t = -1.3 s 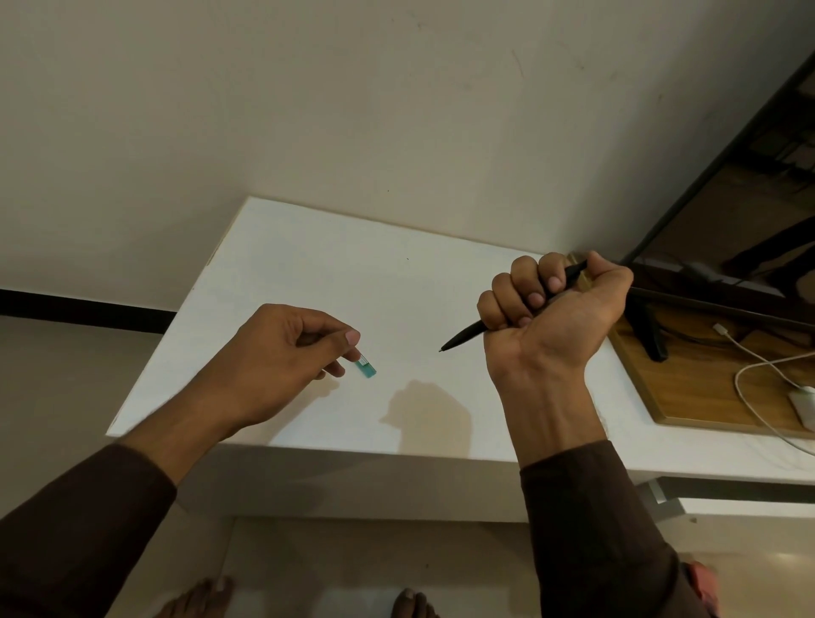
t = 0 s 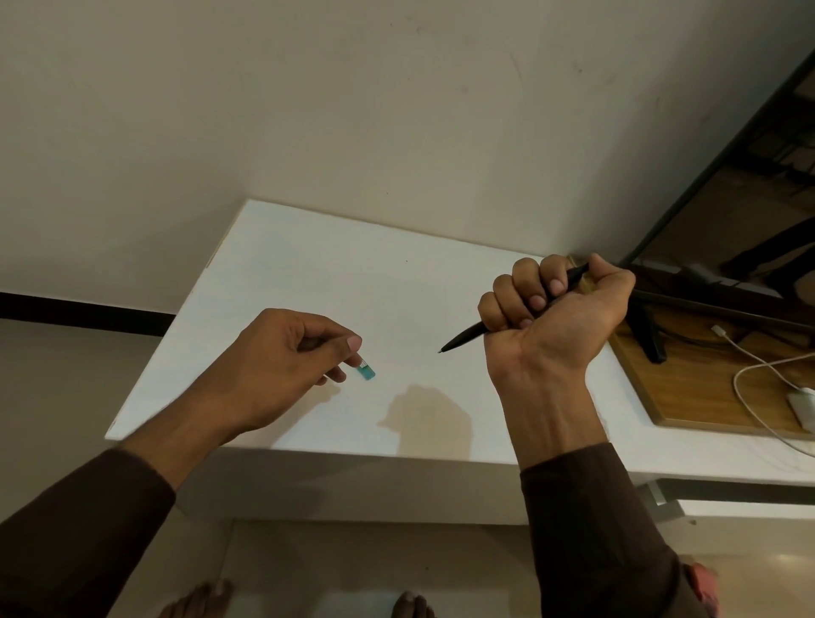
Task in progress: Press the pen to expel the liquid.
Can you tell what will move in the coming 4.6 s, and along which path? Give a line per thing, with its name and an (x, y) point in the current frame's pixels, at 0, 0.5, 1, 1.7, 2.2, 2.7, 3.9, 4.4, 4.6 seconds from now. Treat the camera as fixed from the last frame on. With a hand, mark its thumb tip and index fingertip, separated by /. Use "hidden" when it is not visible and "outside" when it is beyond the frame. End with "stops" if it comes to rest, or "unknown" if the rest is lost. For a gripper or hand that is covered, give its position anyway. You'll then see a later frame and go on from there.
left hand: (350, 336)/(362, 342) (352, 337)/(363, 343) (351, 336)/(363, 342) (352, 336)/(363, 343) (351, 336)/(363, 342) (352, 336)/(363, 344) (357, 340)/(366, 350) (357, 360)/(372, 373) (348, 373)/(375, 381)

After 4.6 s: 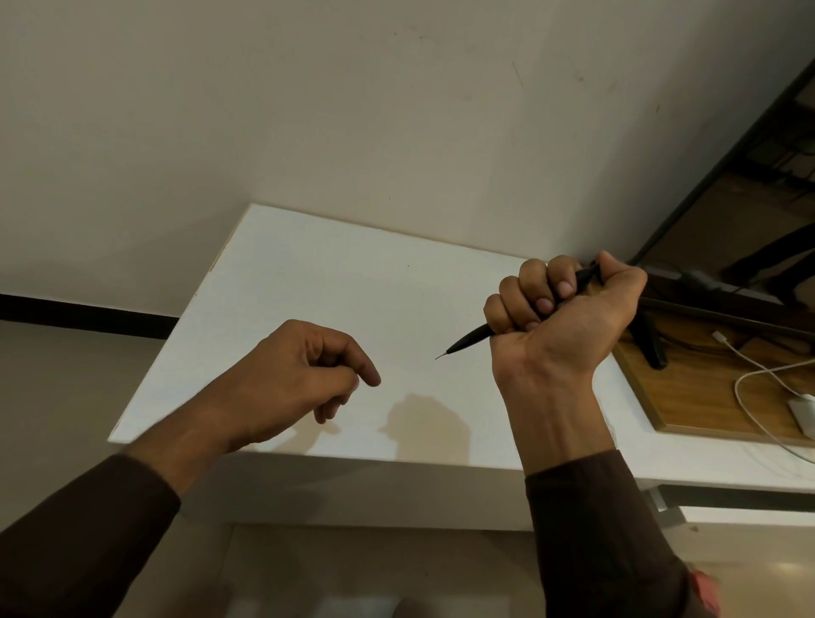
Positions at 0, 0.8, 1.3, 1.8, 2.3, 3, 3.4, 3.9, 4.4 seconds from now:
black mechanical pen: (522, 311) (519, 310) (513, 310) (509, 312) (501, 312) (493, 307) (464, 309) (444, 358) (409, 376)
left hand: (351, 378)/(378, 386) (362, 387)/(401, 387) (377, 397)/(420, 390) (384, 405)/(430, 389) (385, 408)/(434, 381) (385, 409)/(431, 378) (359, 357)/(374, 362) (373, 372)/(327, 323) (375, 372)/(359, 333)
right hand: (588, 257)/(562, 299) (585, 257)/(560, 297) (576, 255)/(556, 296) (571, 256)/(552, 296) (561, 256)/(543, 297) (554, 246)/(525, 288) (492, 255)/(460, 256) (448, 295)/(441, 316) (407, 324)/(412, 349)

